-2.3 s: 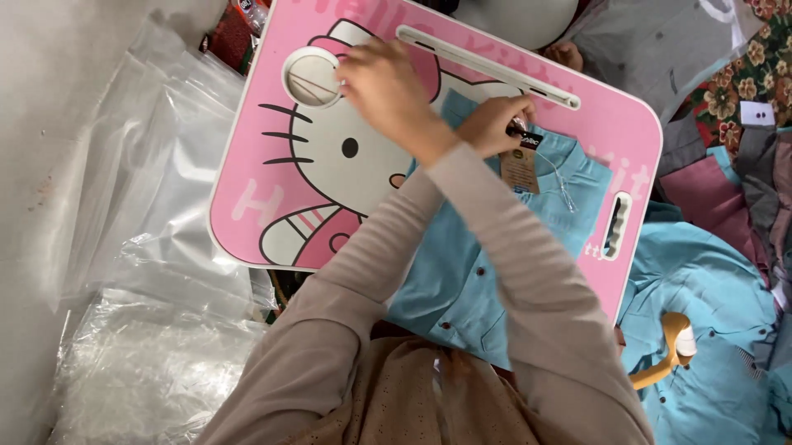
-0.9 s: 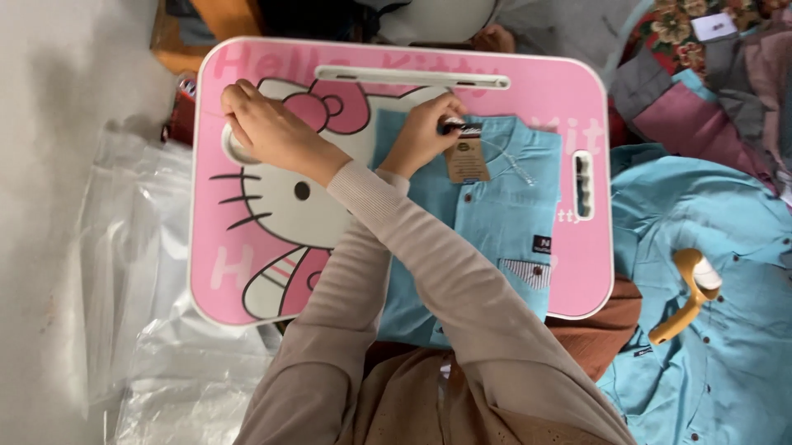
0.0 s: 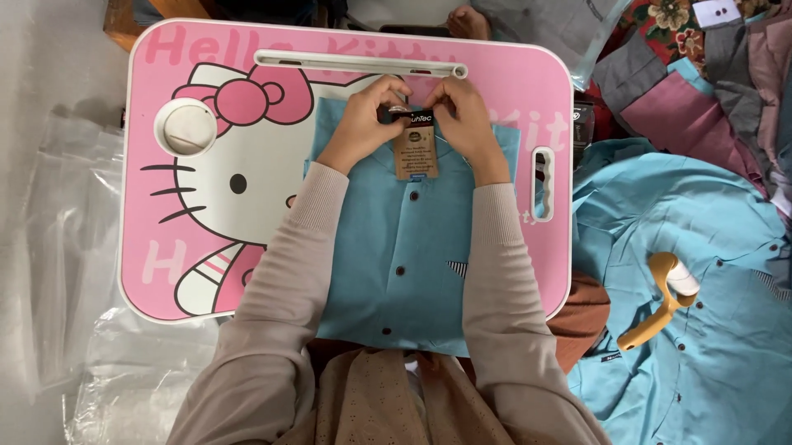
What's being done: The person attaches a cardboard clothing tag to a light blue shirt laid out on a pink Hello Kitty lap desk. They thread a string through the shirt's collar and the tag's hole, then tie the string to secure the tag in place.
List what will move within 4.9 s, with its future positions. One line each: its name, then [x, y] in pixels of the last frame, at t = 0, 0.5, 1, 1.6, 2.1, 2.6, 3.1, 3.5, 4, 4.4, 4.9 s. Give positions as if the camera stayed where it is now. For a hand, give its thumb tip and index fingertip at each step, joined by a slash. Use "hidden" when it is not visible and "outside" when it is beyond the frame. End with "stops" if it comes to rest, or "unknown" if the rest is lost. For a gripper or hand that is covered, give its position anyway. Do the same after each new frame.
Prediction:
left hand: [406, 122]/[410, 97] [406, 119]/[407, 96] [405, 121]/[406, 99] [407, 121]/[408, 103] [412, 119]/[414, 107] [407, 120]/[408, 103] [410, 121]/[409, 102] [411, 121]/[410, 97] [406, 120]/[417, 111] stops

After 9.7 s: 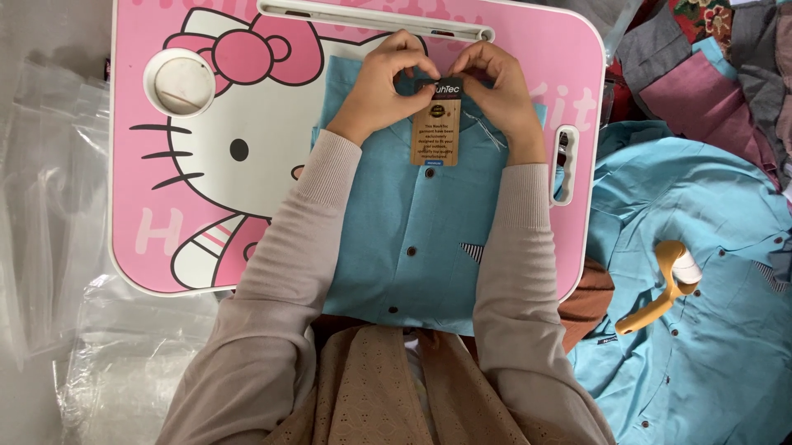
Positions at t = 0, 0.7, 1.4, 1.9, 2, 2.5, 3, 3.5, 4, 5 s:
brown cardboard clothing tag: [436, 124] [437, 117] [443, 114] [443, 119] [443, 119] [442, 125] [452, 122] [448, 128] [444, 121] [442, 128]
white string: [484, 127] [484, 126] [479, 124] [428, 73] [436, 58] [435, 82] [475, 115] [458, 91] [440, 63] [473, 86]
left hand: [436, 85]/[438, 78] [433, 79]/[434, 79] [429, 78]/[427, 78] [427, 75]/[426, 73] [420, 75]/[425, 67] [434, 80]/[437, 55] [442, 87]/[443, 63] [414, 71]/[423, 61] [450, 79]/[444, 67] [450, 92]/[453, 85]
right hand: [459, 76]/[455, 71] [464, 76]/[448, 70] [500, 57]/[475, 55] [436, 89]/[455, 76] [436, 90]/[455, 78] [441, 85]/[457, 68] [252, 82]/[249, 99] [395, 77]/[362, 56] [477, 123]/[477, 118] [491, 72]/[475, 80]

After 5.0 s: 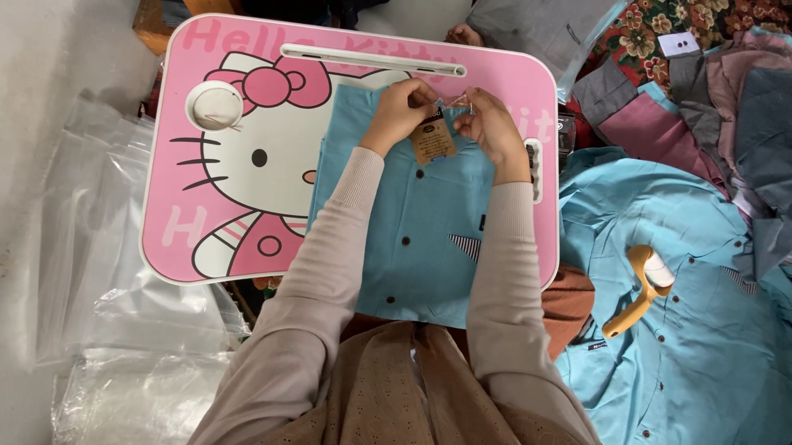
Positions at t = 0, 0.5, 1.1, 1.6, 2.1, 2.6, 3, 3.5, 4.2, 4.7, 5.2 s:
brown cardboard clothing tag: [431, 136] [433, 138] [419, 144] [424, 151] [414, 146] [416, 147] [414, 146] [417, 139] [423, 146] stops
left hand: [436, 107]/[438, 101] [434, 102]/[433, 103] [438, 97]/[433, 105] [448, 104]/[442, 111] [441, 96]/[438, 101] [445, 98]/[443, 104] [443, 96]/[443, 101] [438, 85]/[443, 85] [447, 102]/[449, 99] [448, 116]/[450, 95] [447, 106]/[442, 108]
right hand: [467, 89]/[455, 96] [484, 82]/[468, 94] [475, 87]/[474, 82] [469, 92]/[458, 82] [491, 92]/[475, 102] [448, 90]/[442, 93] [457, 87]/[449, 88] [458, 88]/[451, 90] [447, 98]/[447, 84] [444, 106]/[455, 87] [445, 104]/[451, 90]

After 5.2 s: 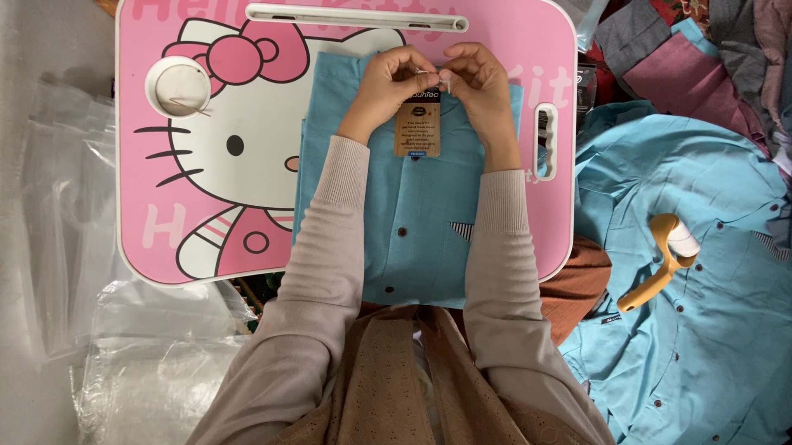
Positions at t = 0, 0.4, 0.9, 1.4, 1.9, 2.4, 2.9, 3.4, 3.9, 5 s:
left hand: [442, 75]/[435, 77] [434, 66]/[429, 68] [438, 67]/[433, 71] [437, 67]/[429, 72] [435, 65]/[430, 68] [434, 64]/[431, 67] [431, 59]/[429, 57] [434, 62]/[431, 55] [439, 68]/[429, 58] [441, 77]/[433, 65]
right hand: [440, 72]/[446, 54] [439, 72]/[434, 62] [436, 68]/[435, 65] [435, 72]/[434, 73] [447, 95]/[431, 83] [437, 72]/[435, 76] [446, 66]/[440, 72] [445, 66]/[442, 71] [445, 69]/[443, 70] [443, 73]/[445, 57]

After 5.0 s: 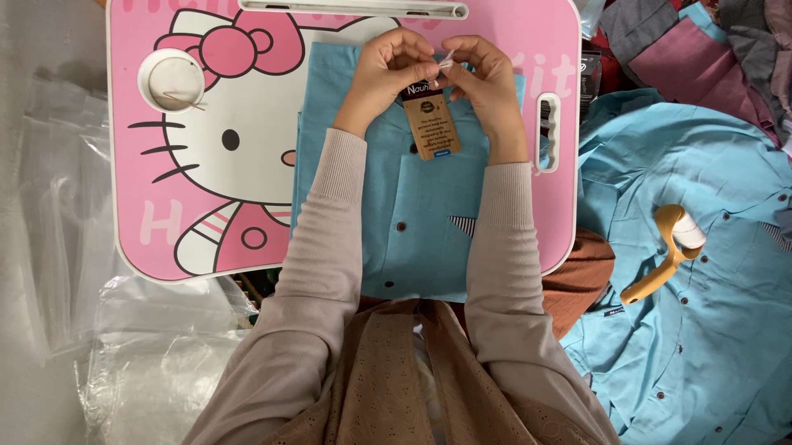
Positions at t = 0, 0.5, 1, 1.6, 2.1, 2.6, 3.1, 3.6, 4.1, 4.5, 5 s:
white string: [442, 66] [441, 74] [441, 89] [442, 74] [434, 83] [435, 76] stops
left hand: [439, 66]/[431, 54] [442, 82]/[443, 60] [442, 88]/[435, 80] [436, 73]/[424, 70] [437, 73]/[424, 69] [435, 71]/[426, 72] [433, 67]/[424, 70] stops
right hand: [442, 63]/[444, 46] [434, 72]/[443, 53] [432, 81]/[452, 63] [430, 83]/[429, 63] [436, 68]/[435, 71] [438, 66]/[438, 66] [442, 63]/[437, 60] [438, 65]/[436, 64] [444, 62]/[439, 63] [443, 62]/[438, 65] [437, 69]/[435, 73]

